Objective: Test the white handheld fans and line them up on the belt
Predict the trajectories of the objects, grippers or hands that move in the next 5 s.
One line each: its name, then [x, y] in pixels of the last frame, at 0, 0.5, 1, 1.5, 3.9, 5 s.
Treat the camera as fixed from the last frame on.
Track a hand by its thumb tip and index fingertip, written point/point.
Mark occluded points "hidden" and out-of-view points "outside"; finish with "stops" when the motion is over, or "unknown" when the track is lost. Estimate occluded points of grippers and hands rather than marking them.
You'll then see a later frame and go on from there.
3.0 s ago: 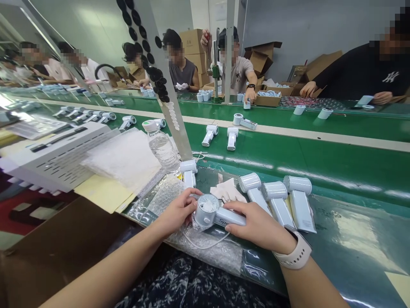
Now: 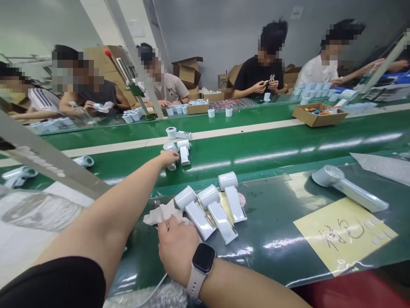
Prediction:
white handheld fan: [155, 163] [173, 158] [101, 244] [118, 234] [120, 208] hidden
white handheld fan: [184, 151] [182, 155] [181, 172] [179, 196] hidden hidden
clear plastic water bottle: [35, 211] [35, 211] [35, 211] [35, 211] outside [16, 214]
off-white wiping cloth: [163, 215] [162, 215] [150, 233] [133, 262] stops

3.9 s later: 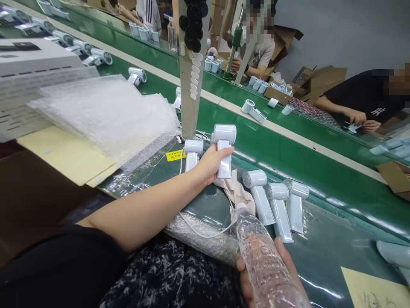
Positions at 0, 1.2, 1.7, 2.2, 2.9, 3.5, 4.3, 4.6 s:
white handheld fan: [224, 149] hidden [229, 150] [229, 159] [239, 178] [244, 179] [235, 164] [219, 129]
white handheld fan: hidden hidden hidden hidden [235, 156] [239, 158] [234, 148] [232, 143]
clear plastic water bottle: [266, 261] [177, 105] [154, 117] stops
off-white wiping cloth: [236, 192] [236, 192] [236, 192] [236, 192] [254, 168] [262, 184] [256, 185] [231, 173]
right hand: [273, 230]/[238, 266] [148, 113]/[164, 89] [140, 128]/[157, 104] [248, 167]/[245, 171] [246, 164]/[251, 157] [256, 181]/[256, 154] [263, 162]/[267, 155] [252, 164]/[254, 160]

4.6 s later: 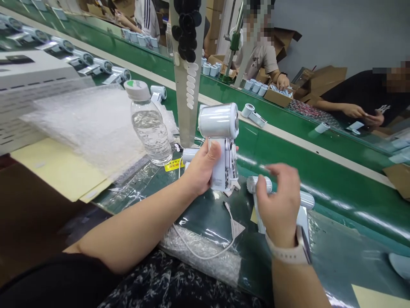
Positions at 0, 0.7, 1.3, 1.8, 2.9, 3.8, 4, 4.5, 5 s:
white handheld fan: [218, 142] [220, 153] [222, 158] [217, 156] [236, 172] [241, 191] [238, 187] [244, 161] [249, 170]
white handheld fan: [233, 158] [237, 154] [238, 154] [239, 156] [253, 175] [266, 201] [260, 189] [283, 181] [277, 183]
off-white wiping cloth: [233, 186] [233, 186] hidden hidden [270, 176] [290, 176] hidden hidden hidden
white charging cable: [199, 257] [208, 255] [195, 260] [197, 251] [196, 244] stops
left hand: [224, 138]/[231, 138] [213, 136]/[228, 158] [206, 149]/[228, 165] [197, 135]/[225, 163] [221, 153]/[240, 181] [232, 162]/[247, 203] [230, 168]/[244, 190] [251, 172]/[252, 169] [259, 193]/[254, 175]
right hand: [255, 176]/[257, 171] [229, 201]/[228, 210] [232, 197]/[225, 211] [235, 195]/[227, 212] [271, 175]/[264, 168] [283, 170]/[281, 164] [266, 169]/[276, 154] [271, 192]/[269, 181] [267, 195]/[266, 181]

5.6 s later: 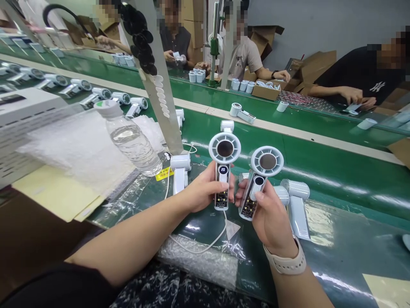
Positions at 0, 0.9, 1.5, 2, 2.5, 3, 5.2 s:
white handheld fan: [223, 169] [230, 174] [230, 179] [225, 177] [233, 177] [239, 178] [187, 188]
white handheld fan: [259, 180] [258, 182] [260, 188] [272, 193] [273, 191] [270, 187] [330, 207]
left hand: [233, 184]/[230, 169] [239, 188]/[234, 173] [229, 175]/[226, 174] [234, 186]/[236, 184] [234, 178]/[240, 178] [234, 189]/[236, 170] [232, 202]/[216, 188]
right hand: [253, 189]/[249, 182] [249, 186]/[246, 182] [275, 178]/[249, 177] [279, 185]/[261, 182] [286, 186]/[270, 185] [279, 181]/[272, 169] [291, 204]/[299, 204]

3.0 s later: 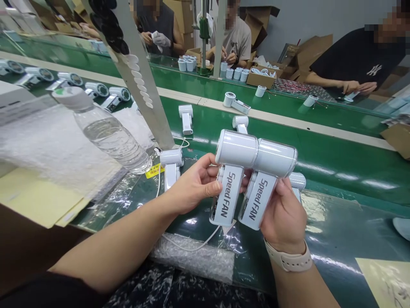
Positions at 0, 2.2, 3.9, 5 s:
white handheld fan: [231, 174] [168, 189] hidden hidden
white handheld fan: [266, 181] [334, 205] hidden hidden
white handheld fan: [241, 124] [241, 124] [241, 124] [205, 138]
white handheld fan: [186, 118] [186, 118] [186, 118] [184, 142]
off-white wiping cloth: hidden [220, 181] [203, 183] [203, 183]
left hand: [226, 186]/[229, 165] [222, 203]/[205, 187] [235, 204]/[243, 178] [198, 149]/[206, 149]
right hand: [275, 174]/[268, 162] [289, 203]/[298, 201] outside [211, 157]/[218, 157]

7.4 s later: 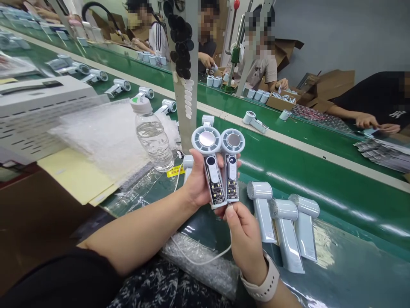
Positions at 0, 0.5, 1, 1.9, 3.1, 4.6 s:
white handheld fan: [232, 163] [234, 163] [222, 153] [238, 172] [276, 190] [272, 191]
white handheld fan: [211, 163] [212, 168] [205, 154] [224, 168] [244, 175] [242, 178]
white charging cable: [195, 264] [195, 263] [204, 246] stops
left hand: [194, 144]/[218, 167] [196, 160]/[223, 177] [193, 139]/[216, 157] [218, 153]/[234, 168] [247, 196]/[249, 176] [248, 192]/[244, 180]
right hand: [227, 207]/[218, 219] [232, 204]/[224, 224] [229, 213]/[225, 202] [334, 189]/[373, 178] [270, 202]/[266, 187] [268, 196]/[261, 189]

